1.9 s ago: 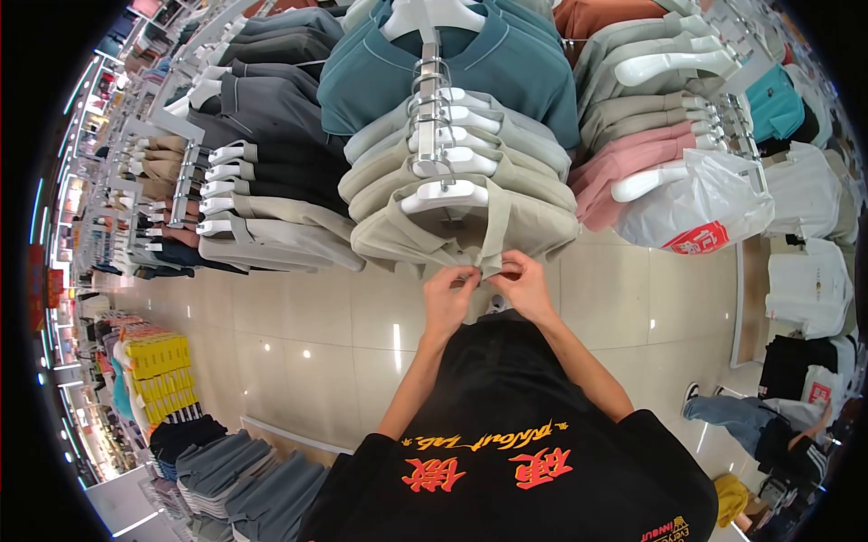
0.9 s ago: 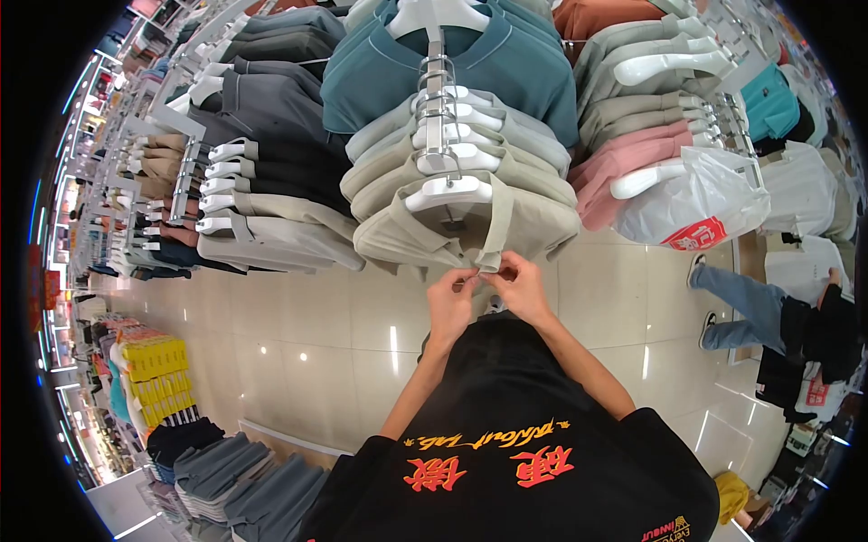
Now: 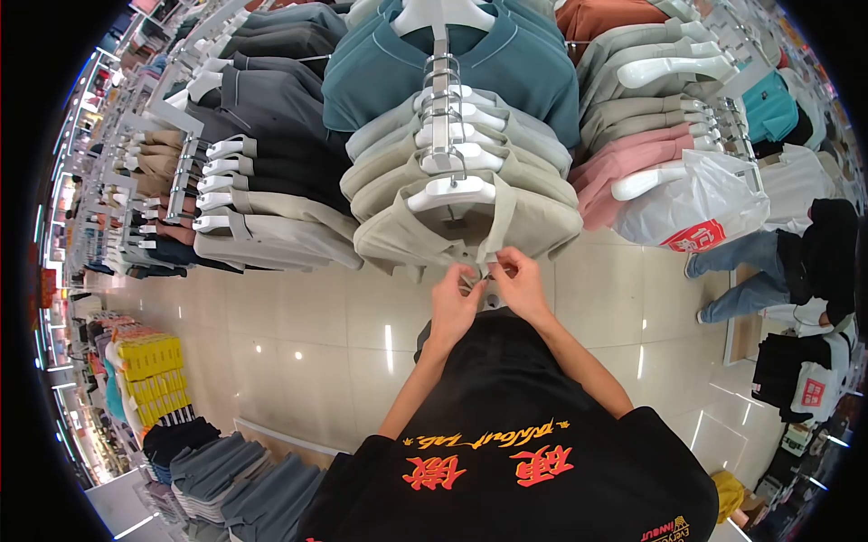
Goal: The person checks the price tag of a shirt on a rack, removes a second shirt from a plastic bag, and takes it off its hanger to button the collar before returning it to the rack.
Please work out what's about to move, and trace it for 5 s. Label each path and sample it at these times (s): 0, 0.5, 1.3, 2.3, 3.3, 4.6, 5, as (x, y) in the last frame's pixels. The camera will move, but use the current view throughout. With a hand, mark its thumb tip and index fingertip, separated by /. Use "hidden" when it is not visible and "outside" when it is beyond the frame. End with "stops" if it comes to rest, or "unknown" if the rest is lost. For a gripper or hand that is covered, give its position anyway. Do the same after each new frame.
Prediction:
beige polo shirt on white hanger: (465, 237) (466, 235) (464, 244) (456, 244) (454, 251) (453, 248) (454, 241)
left hand: (482, 280)/(470, 269) (466, 265)/(462, 258) (472, 281)/(473, 273) (468, 292)/(467, 275) (457, 289)/(458, 279) stops
right hand: (489, 263)/(488, 257) (496, 278)/(497, 279) (483, 281)/(489, 286) (473, 286)/(476, 287) (468, 291)/(472, 287) (468, 288)/(469, 285) (467, 271)/(476, 270)

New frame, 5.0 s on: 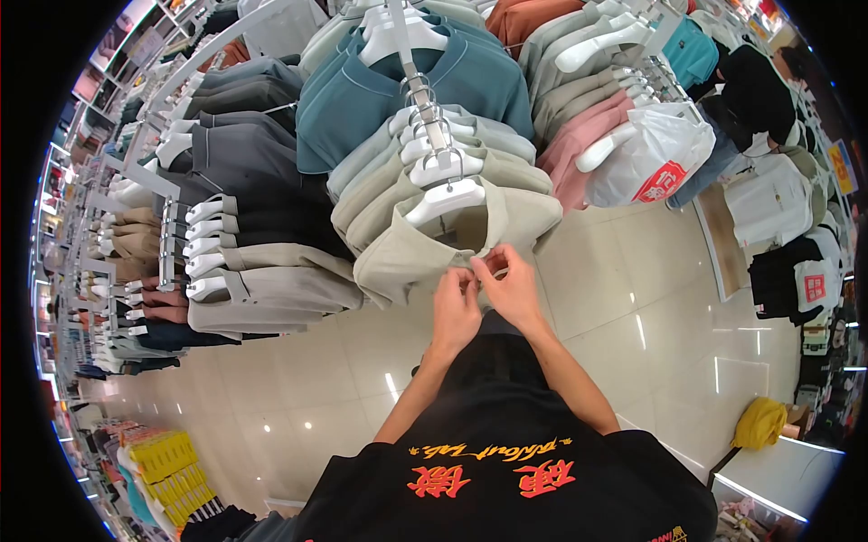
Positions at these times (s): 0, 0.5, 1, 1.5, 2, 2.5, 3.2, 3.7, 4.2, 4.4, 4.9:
left hand: (475, 281)/(472, 277) (452, 258)/(450, 253) (460, 251)/(457, 244) (464, 250)/(460, 244) (470, 261)/(467, 253) (468, 267)/(471, 253) (479, 272)/(484, 246) (487, 256)/(488, 245) (481, 263)/(477, 249) (472, 263)/(470, 249) (395, 240)/(377, 217)
right hand: (478, 264)/(486, 262) (491, 257)/(495, 252) (474, 262)/(476, 255) (470, 263)/(474, 253) (471, 265)/(479, 255) (480, 267)/(486, 258) (503, 252)/(504, 247) (495, 256)/(502, 245) (487, 270)/(487, 255) (486, 265)/(489, 247) (510, 217)/(507, 184)

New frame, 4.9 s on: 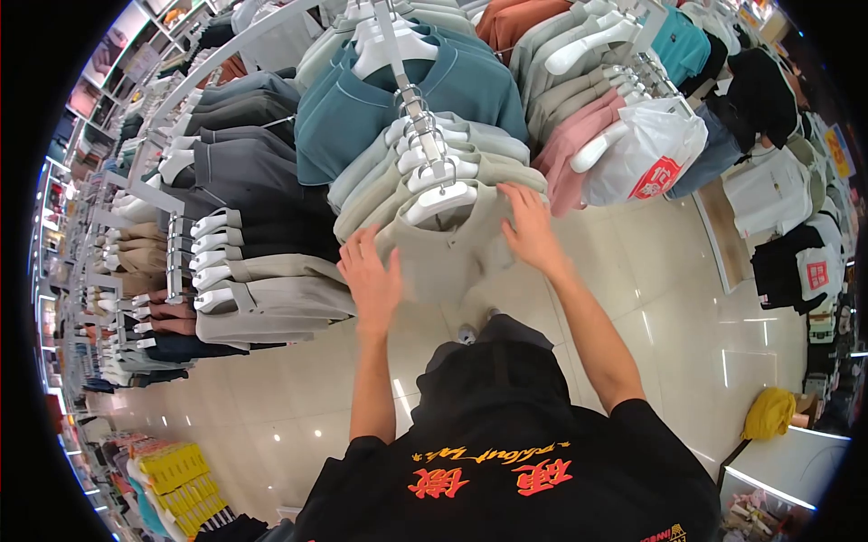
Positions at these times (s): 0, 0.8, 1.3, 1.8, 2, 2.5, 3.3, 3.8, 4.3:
beige polo shirt on white hanger: (450, 255) (454, 237) (448, 242) stops
white plastic bag with red logo: (644, 154) (644, 154) (644, 154) (654, 160) (655, 151) (656, 158) (670, 176) (672, 163) (680, 159)
grey-blue polo shirt: hidden hidden hidden hidden hidden (695, 148) (718, 148) (691, 275) (726, 439)
left hand: (395, 247)/(377, 226) (380, 271)/(368, 249) (617, 199)/(630, 189) (692, 128)/(688, 123) (698, 122)/(696, 119) (713, 163)/(709, 164) (703, 149)/(715, 137) unknown
right hand: (506, 220)/(501, 188) (548, 229)/(559, 201) (635, 313)/(649, 297) (723, 171)/(726, 152) (703, 136)/(701, 125) (711, 172)/(711, 164) (719, 190)/(720, 182) (719, 185)/(720, 183) (718, 162)/(717, 160)

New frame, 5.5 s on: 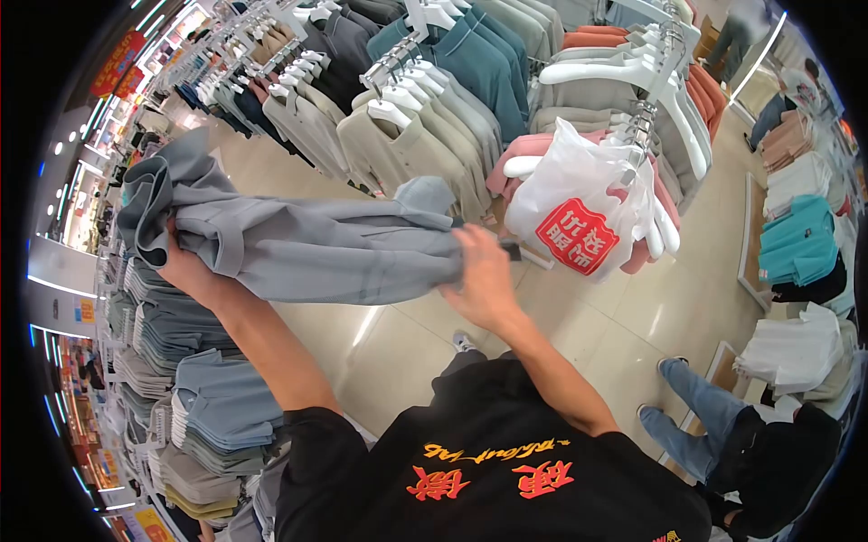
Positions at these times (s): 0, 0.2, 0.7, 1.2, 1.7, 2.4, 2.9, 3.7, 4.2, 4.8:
grey-blue polo shirt: (298, 244) (286, 250) (417, 255) (419, 288) (385, 258) (378, 216) (368, 206) (353, 232) (337, 61) (404, 91)
left hand: (160, 221)/(159, 204) (124, 238)/(116, 227) (465, 331)/(409, 260) (353, 227)/(365, 228) (406, 198)/(403, 193) (312, 210)/(315, 188) (317, 155)/(334, 130) (298, 217)/(309, 206) (285, 8)/outside (358, 58)/(367, 51)
right hand: (457, 271)/(459, 238) (458, 275)/(456, 260) (440, 221)/(427, 221) (435, 231)/(457, 217) (413, 252)/(434, 226) (436, 137)/(431, 144) (411, 172)/(441, 138) (392, 215)/(397, 204) outside (438, 47)/(455, 44)

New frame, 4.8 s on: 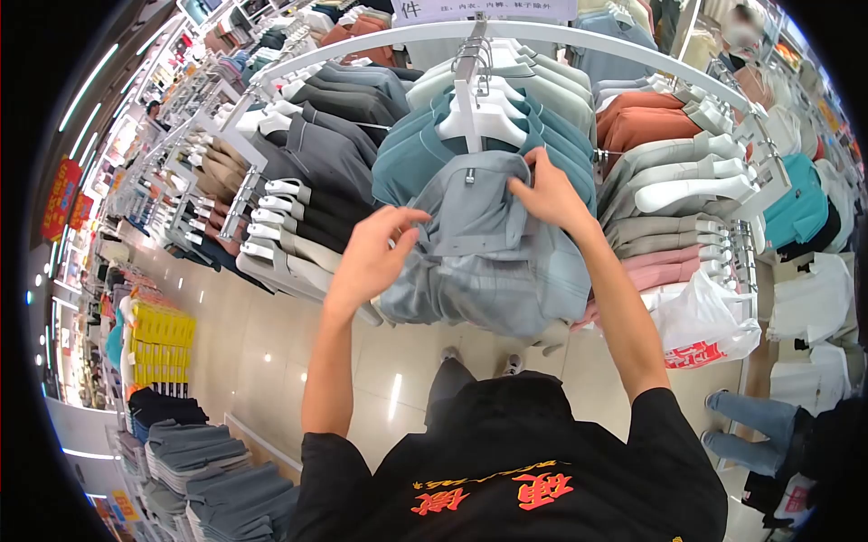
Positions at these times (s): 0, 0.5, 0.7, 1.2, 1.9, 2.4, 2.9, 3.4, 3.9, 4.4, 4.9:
grey-blue polo shirt: (481, 257) (443, 229) (437, 220) (434, 214) (439, 217) (443, 213) (436, 210) (440, 210) (440, 217) stops
left hand: (417, 233)/(427, 218) (414, 231)/(415, 231) (415, 223)/(415, 226) (411, 229)/(414, 219) (408, 242)/(413, 231) (433, 233)/(431, 210) (434, 241)/(434, 220) (435, 242)/(438, 222) (434, 243)/(431, 231) (438, 251)/(425, 232) (435, 253)/(435, 243)
right hand: (515, 181)/(529, 169) (466, 256)/(456, 236) (464, 261)/(451, 238) (464, 253)/(457, 236) (468, 246)/(457, 229) (457, 246)/(446, 227) (458, 239)/(452, 218) (459, 235)/(457, 219) (455, 243)/(455, 232) (453, 249)/(453, 239) (451, 248)/(453, 241)

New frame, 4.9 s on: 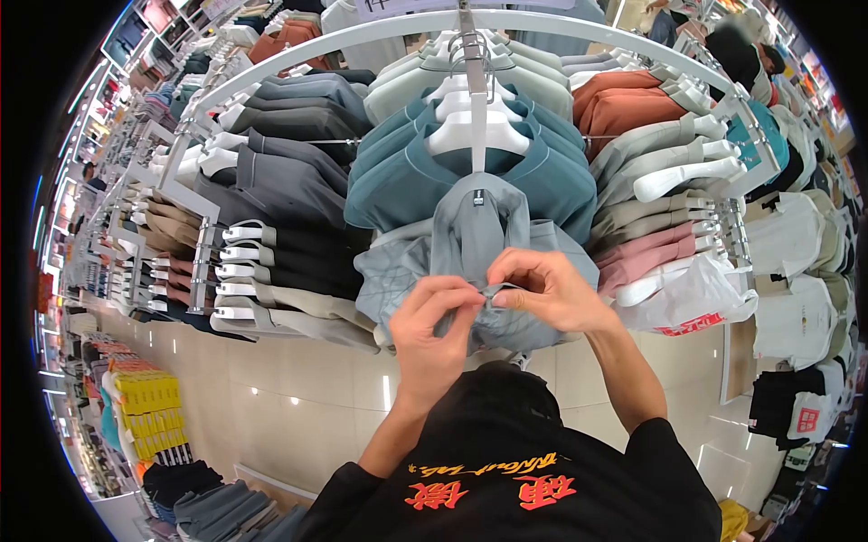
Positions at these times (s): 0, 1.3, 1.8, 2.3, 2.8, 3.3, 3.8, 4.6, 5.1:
grey-blue polo shirt: (475, 268) (471, 269) (473, 272) (475, 279) (480, 282) (488, 272) stops
left hand: (476, 305)/(477, 298) (477, 315)/(480, 296) (438, 290)/(444, 276) (462, 257)/(459, 246) (485, 254)/(474, 230) (490, 252)/(475, 249) (476, 294)/(480, 279) (481, 290)/(482, 277) (487, 292)/(492, 274)
right hand: (495, 298)/(492, 287) (500, 310)/(500, 296) (534, 278)/(532, 270) (507, 276)/(506, 267) (499, 271)/(501, 255) (499, 271)/(506, 254) (500, 279)/(500, 266) (507, 293)/(507, 286) (503, 291)/(505, 278)

